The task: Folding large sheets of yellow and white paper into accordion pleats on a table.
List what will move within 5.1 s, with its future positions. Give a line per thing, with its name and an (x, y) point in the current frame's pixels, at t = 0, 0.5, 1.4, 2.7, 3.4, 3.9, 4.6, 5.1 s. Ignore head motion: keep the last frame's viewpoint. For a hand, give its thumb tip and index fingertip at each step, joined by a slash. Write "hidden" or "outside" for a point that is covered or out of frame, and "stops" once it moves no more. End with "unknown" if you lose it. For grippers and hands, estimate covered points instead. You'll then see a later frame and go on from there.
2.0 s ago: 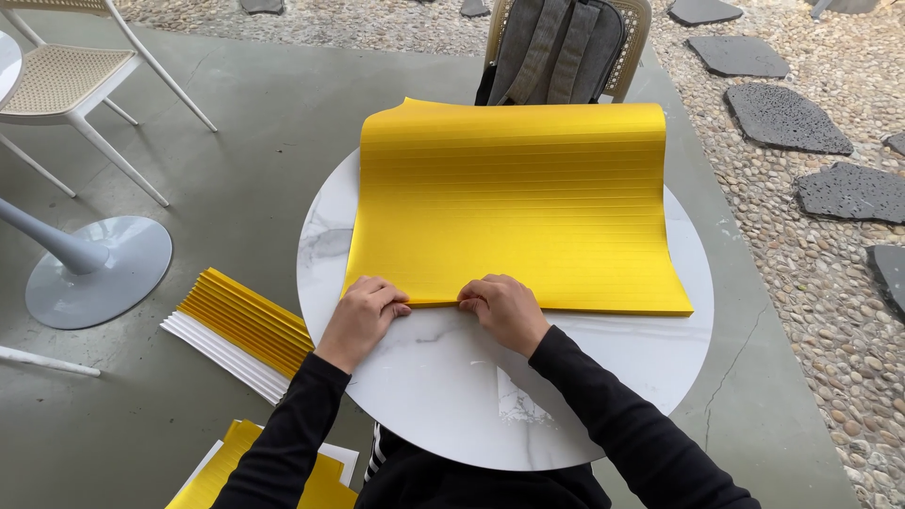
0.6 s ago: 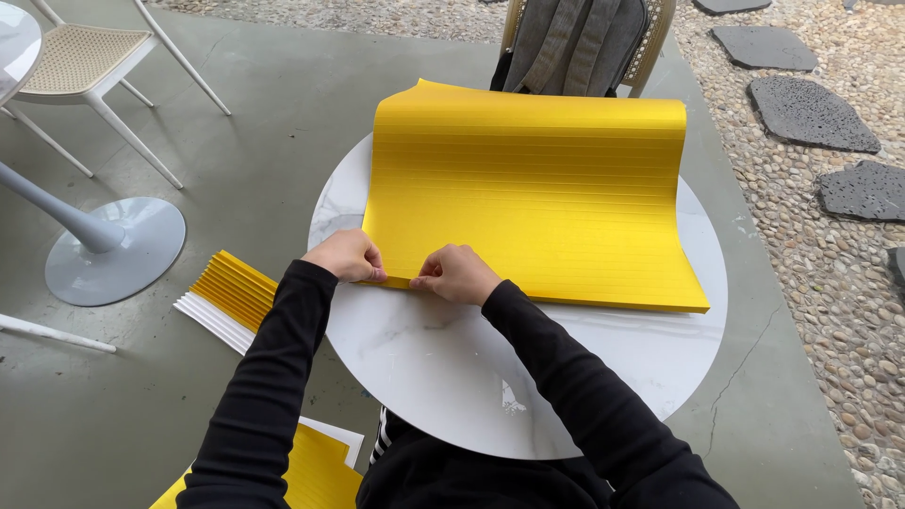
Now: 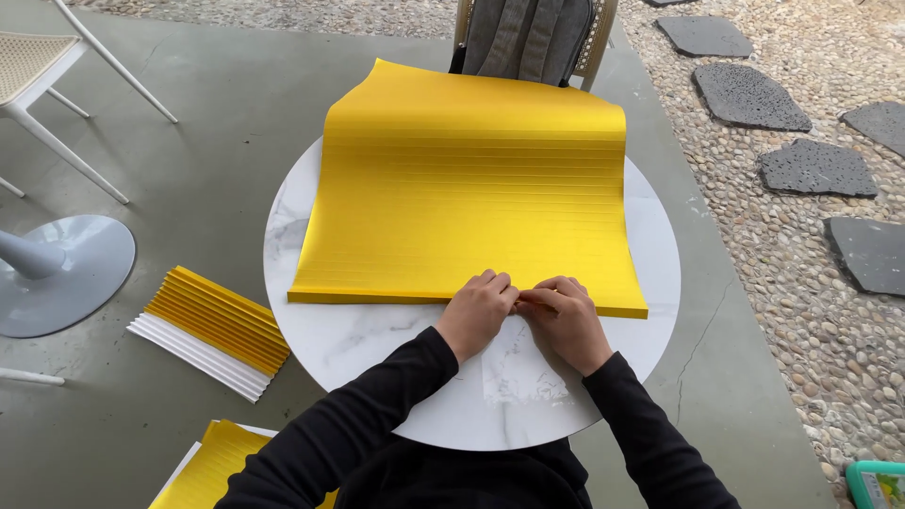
left hand: (512, 309)/(513, 298) (504, 280)/(499, 286) (547, 288)/(542, 293) (433, 285)/(428, 292) (433, 279)/(422, 278) (437, 277)/(424, 275) (441, 325)/(434, 284) (377, 306)/(367, 273)
right hand: (524, 303)/(521, 292) (524, 288)/(520, 283) (608, 293)/(604, 292) (496, 289)/(493, 290) (492, 279)/(502, 288) (475, 311)/(463, 285) (460, 316)/(465, 283) (459, 317)/(464, 283)

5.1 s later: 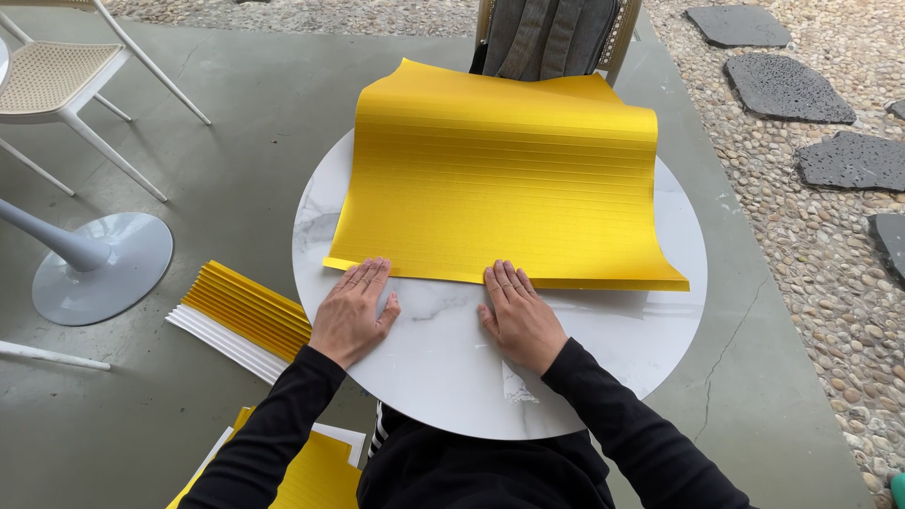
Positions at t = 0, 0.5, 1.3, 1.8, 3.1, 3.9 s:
left hand: (399, 298)/(389, 266) (468, 302)/(460, 268) (482, 310)/(477, 276) (481, 311)/(476, 277) (515, 214)/(502, 216) (476, 170)/(471, 189)
right hand: (479, 310)/(484, 276) (481, 308)/(484, 276) (541, 316)/(549, 281) (617, 315)/(626, 285) (518, 229)/(514, 208) (462, 273)/(462, 254)

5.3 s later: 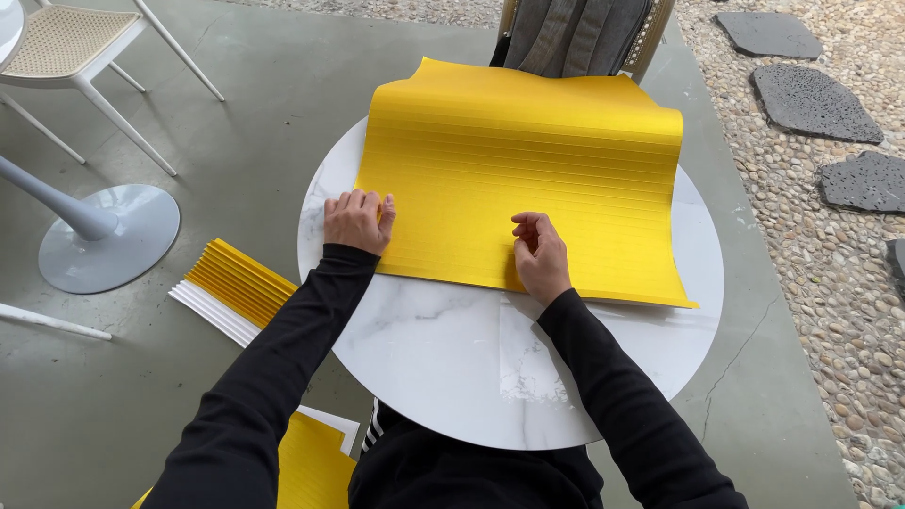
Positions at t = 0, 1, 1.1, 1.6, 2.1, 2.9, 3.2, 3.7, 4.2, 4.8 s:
left hand: (393, 200)/(376, 214) (522, 312)/(507, 293) (509, 295)/(494, 284) (494, 283)/(495, 278) (511, 315)/(512, 296) (505, 318)/(512, 291) (510, 311)/(513, 288) (504, 289)/(500, 279) (502, 290)/(510, 279) (496, 287)/(503, 277)
right hand: (520, 244)/(515, 221) (448, 210)/(455, 218) (449, 201)/(450, 215) (477, 216)/(469, 242) (487, 211)/(499, 252) (610, 235)/(612, 261) (645, 239)/(657, 261) (510, 288)/(512, 274) (518, 285)/(512, 274) (511, 282)/(509, 275)

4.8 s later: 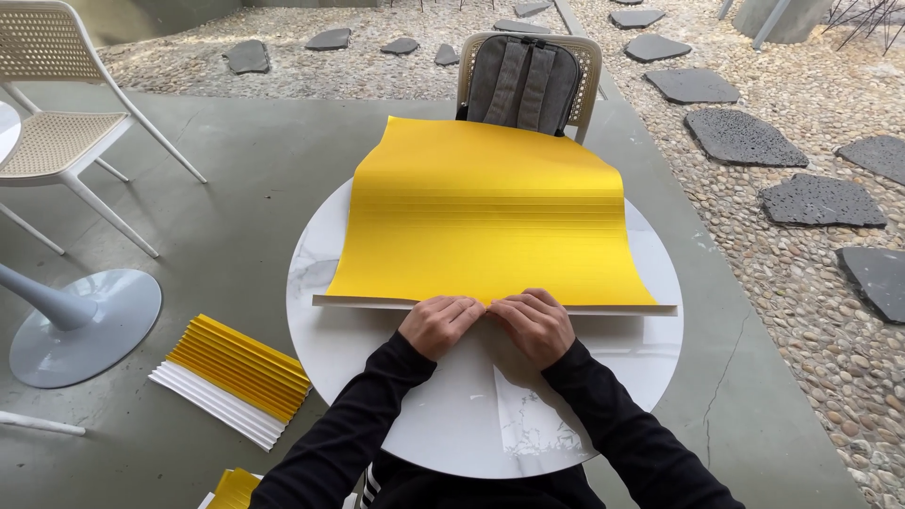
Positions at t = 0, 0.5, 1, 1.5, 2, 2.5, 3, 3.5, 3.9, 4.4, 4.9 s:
large yellow and white paper sheet: (489, 221) (503, 219) (505, 224) (514, 219) (524, 221) (530, 222) (534, 223) (536, 225) (529, 224) (497, 219) (467, 220)
left hand: (479, 319)/(484, 309) (472, 318)/(477, 308) (464, 320)/(470, 310) (457, 315)/(459, 306) (452, 317)/(455, 307) (449, 316)/(449, 307) (436, 315)/(437, 310) (403, 296)/(402, 297) (450, 314)/(449, 309) (444, 314)/(442, 309) (436, 310)/(436, 303)
right hand: (491, 312)/(489, 306) (497, 317)/(493, 307) (489, 317)/(483, 308) (481, 317)/(473, 306) (470, 318)/(464, 309) (469, 316)/(465, 309) (470, 317)/(464, 310) (479, 306)/(476, 300) (472, 312)/(466, 308) (474, 313)/(470, 307) (487, 306)/(483, 303)

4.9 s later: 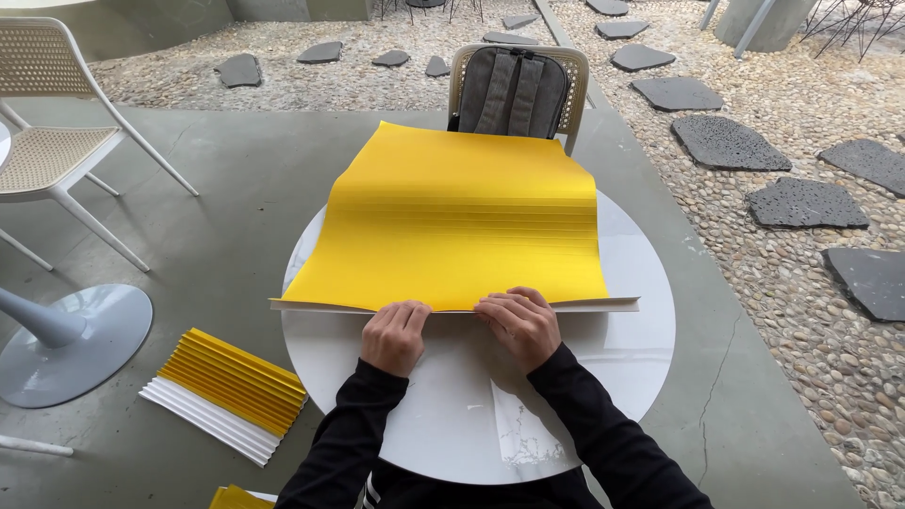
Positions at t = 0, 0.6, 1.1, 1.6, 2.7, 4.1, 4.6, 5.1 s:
large yellow and white paper sheet: (458, 226) (447, 224) (445, 235) (457, 174) (443, 222) (463, 243) stops
left hand: (430, 316)/(429, 310) (426, 313)/(432, 311) (453, 338)/(448, 318) (456, 149)/(455, 147) (399, 336)/(401, 311) (439, 332)/(435, 335) (417, 336)/(414, 340) (390, 338)/(392, 339)
right hand: (480, 310)/(475, 308) (522, 311)/(527, 310) (599, 305)/(605, 306) (578, 290)/(580, 274) (606, 274)/(611, 258) (461, 329)/(461, 329) (428, 339)/(431, 338) (400, 342)/(405, 341)

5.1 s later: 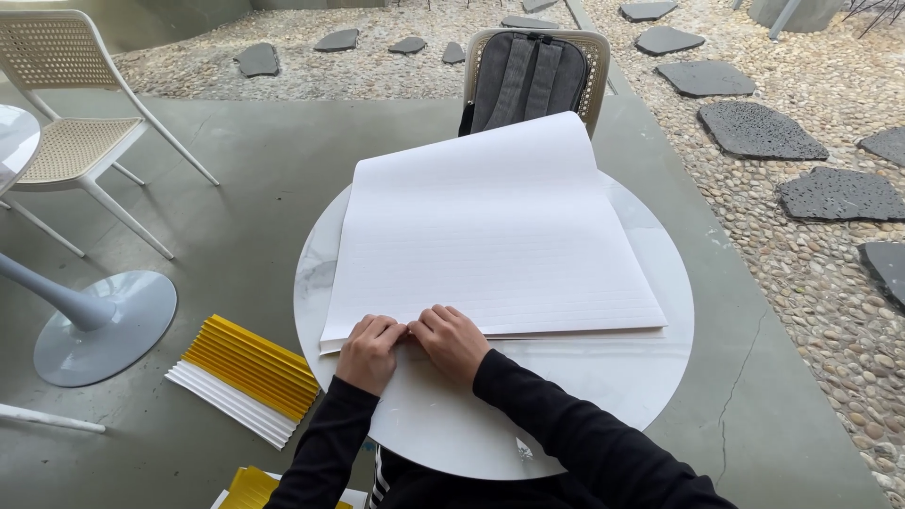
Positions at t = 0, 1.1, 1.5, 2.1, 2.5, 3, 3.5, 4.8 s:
large yellow and white paper sheet: (484, 239) (490, 233) (482, 233) (469, 232) (467, 234) (460, 237) (455, 236) (471, 238)
left hand: (403, 330)/(405, 331) (366, 331)/(367, 334) (418, 333)/(413, 317) (478, 321)/(474, 324) (485, 323)/(479, 326) (512, 326)/(505, 329) (533, 326)/(521, 329) (444, 322)/(439, 327)
right hand: (414, 334)/(418, 333) (408, 329)/(410, 326) (455, 330)/(457, 323) (491, 323)/(492, 317) (496, 318)/(495, 317) (521, 325)/(523, 322) (548, 332)/(552, 327) (501, 328)/(507, 326)

